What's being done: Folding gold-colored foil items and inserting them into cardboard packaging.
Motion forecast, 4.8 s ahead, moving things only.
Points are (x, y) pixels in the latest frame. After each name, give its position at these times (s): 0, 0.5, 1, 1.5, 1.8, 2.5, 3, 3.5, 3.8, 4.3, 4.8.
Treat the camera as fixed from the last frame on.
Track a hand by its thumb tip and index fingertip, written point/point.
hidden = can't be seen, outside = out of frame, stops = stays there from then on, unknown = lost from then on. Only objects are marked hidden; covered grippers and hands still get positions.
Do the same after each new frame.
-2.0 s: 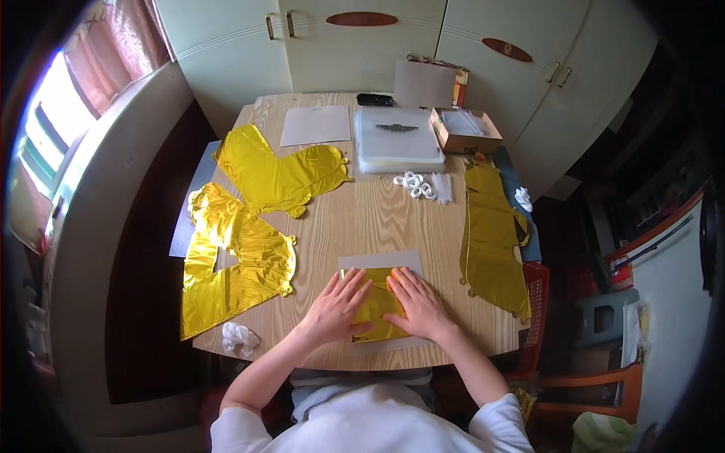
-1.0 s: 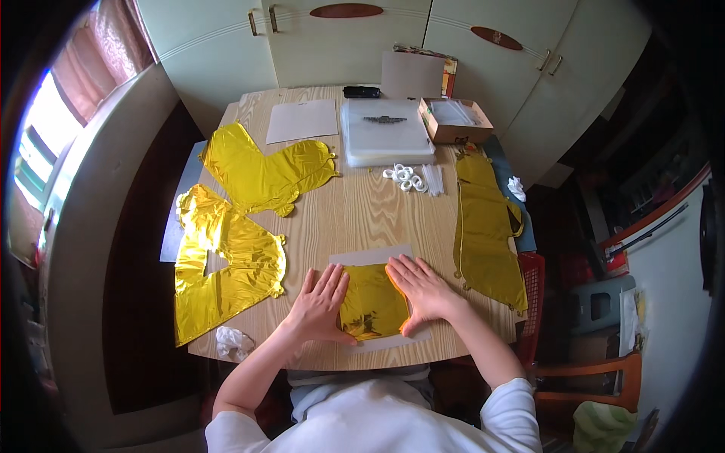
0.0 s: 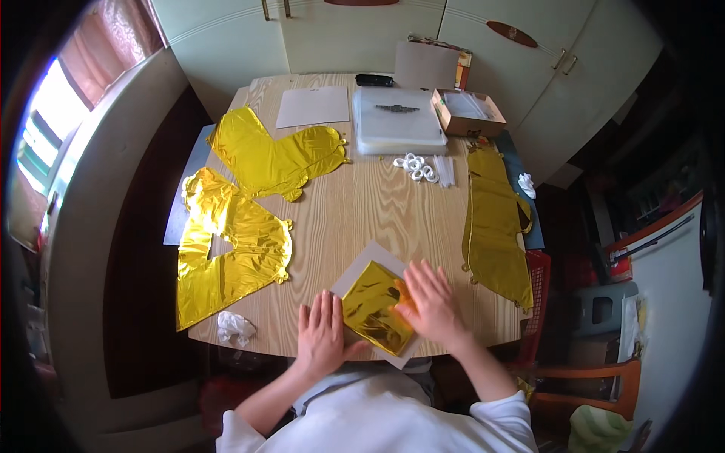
folded gold foil balloon: (381, 307) (391, 316) stops
cardboard backing card: (382, 302) (394, 309) stops
left hand: (366, 344)/(333, 298) (343, 357)/(346, 324) (342, 358)/(353, 327) (343, 358)/(356, 330) (342, 358)/(354, 330) (341, 357)/(355, 331) (338, 353)/(353, 326) (340, 354)/(353, 334) (338, 347)/(349, 329) (353, 374)/(360, 341) (363, 368)/(359, 341)
right hand: (394, 308)/(406, 269) (378, 333)/(392, 292) (377, 336)/(391, 293) (375, 343)/(386, 296) (372, 348)/(366, 313) (371, 345)/(361, 321) (370, 347)/(361, 319) (371, 346)/(361, 322) (371, 344)/(359, 322) (370, 347)/(358, 320) (372, 347)/(363, 310)

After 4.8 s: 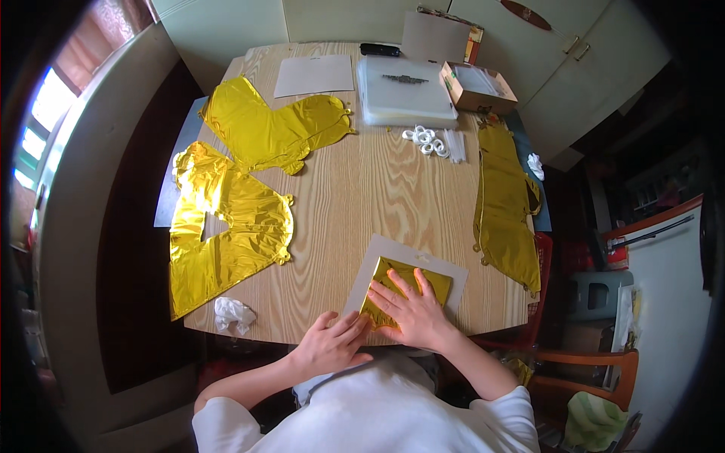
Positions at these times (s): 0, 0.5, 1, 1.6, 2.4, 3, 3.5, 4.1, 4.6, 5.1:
folded gold foil balloon: (403, 298) (403, 298) (403, 298) (403, 298) (400, 302) (376, 319) (348, 307) (335, 284) (335, 283) (317, 289)
cardboard backing card: (404, 292) (404, 292) (404, 292) (404, 292) (402, 296) (377, 309) (352, 295) (338, 274) (338, 272) (316, 276)
clear plastic bag with printed text: hidden hidden hidden hidden hidden hidden (413, 86) (400, 89) (410, 83) (385, 190)
left hand: (371, 354)/(366, 325) (372, 318)/(376, 292) (377, 326)/(382, 267) (371, 328)/(380, 261) (365, 324)/(365, 260) (382, 342)/(387, 332) (350, 338)/(354, 324) (337, 314)/(336, 297) (336, 313)/(336, 297) (328, 315)/(324, 300)
right hand: (379, 331)/(370, 292) (376, 331)/(380, 281) (382, 329)/(400, 274) (409, 343)/(437, 278) (411, 349)/(435, 280) (393, 363)/(412, 296) (420, 188)/(422, 157) (399, 105)/(402, 94) (420, 75)/(420, 65) (381, 217)/(374, 200)

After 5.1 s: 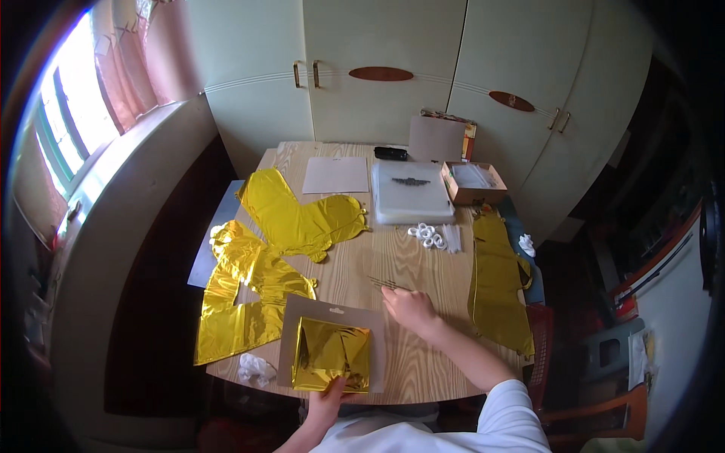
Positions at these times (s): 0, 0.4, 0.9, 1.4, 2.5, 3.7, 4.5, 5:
folded gold foil balloon: (332, 357) (354, 364) (361, 367) (359, 364) (363, 359) (366, 360) (371, 355) (369, 350)
cardboard backing card: (332, 347) (355, 356) (362, 360) (361, 358) (365, 352) (368, 354) (372, 349) (370, 344)
clear plastic bag with printed text: (392, 277) (384, 282) (385, 284) (378, 291) (373, 328) (369, 351) (371, 349) (370, 345)
left hand: (340, 379)/(337, 368) (361, 386)/(362, 378) (366, 387)/(372, 383) (365, 382)/(372, 380) (368, 378)/(376, 375) (358, 394)/(368, 394) (361, 393)/(372, 388) (363, 392)/(374, 387)
right hand: (389, 300)/(384, 286) (379, 308)/(380, 304) (360, 312)/(363, 315) (357, 318)/(359, 322) (366, 359)/(367, 359) (365, 398)/(359, 380) (375, 386)/(373, 366) (376, 382)/(377, 360)

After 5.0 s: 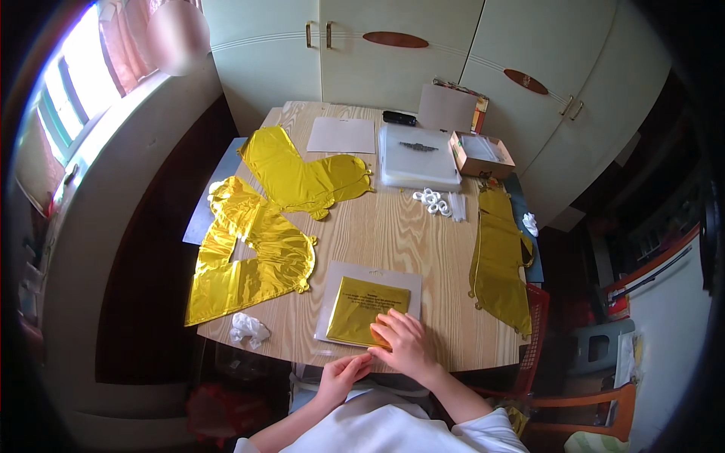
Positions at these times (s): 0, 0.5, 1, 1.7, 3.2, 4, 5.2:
folded gold foil balloon: (367, 314) (372, 307) (373, 307) (375, 307) (393, 291) (387, 283) (383, 294)
cardboard backing card: (368, 308) (373, 301) (373, 301) (375, 301) (395, 288) (388, 280) (383, 289)
clear plastic bag with printed text: (369, 308) (373, 304) (373, 304) (375, 303) (395, 293) (388, 285) (383, 292)
small white ribbon coil: hidden hidden hidden hidden (434, 196) (380, 305) hidden
left hand: (358, 359)/(369, 354) (347, 350)/(348, 333) (338, 336)/(345, 321) (338, 336)/(347, 323) (344, 302)/(344, 298) (343, 302)/(342, 298) (348, 324)/(348, 312)
right hand: (371, 348)/(375, 325) (384, 345)/(380, 330) (388, 345)/(381, 329) (396, 348)/(382, 331) (434, 196)/(437, 196) (398, 318)/(393, 307) (372, 375)/(384, 326)

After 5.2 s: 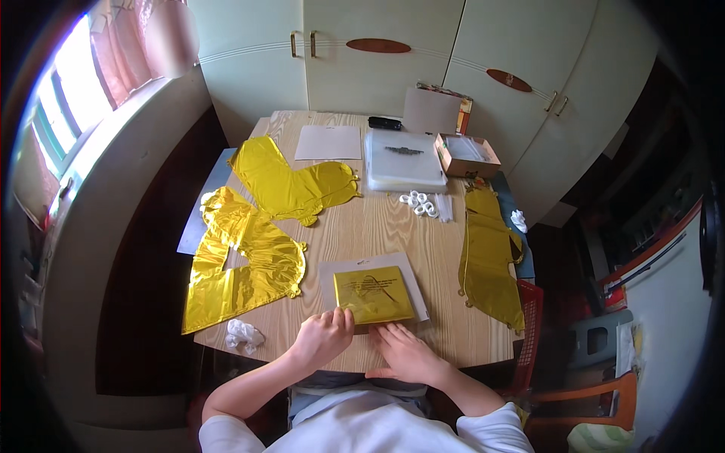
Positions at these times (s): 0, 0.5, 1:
left hand: (340, 327)/(339, 315) (364, 321)/(362, 303) (380, 334)/(386, 300)
right hand: (366, 376)/(375, 327) (453, 225)/(452, 226) (444, 210)/(448, 217)

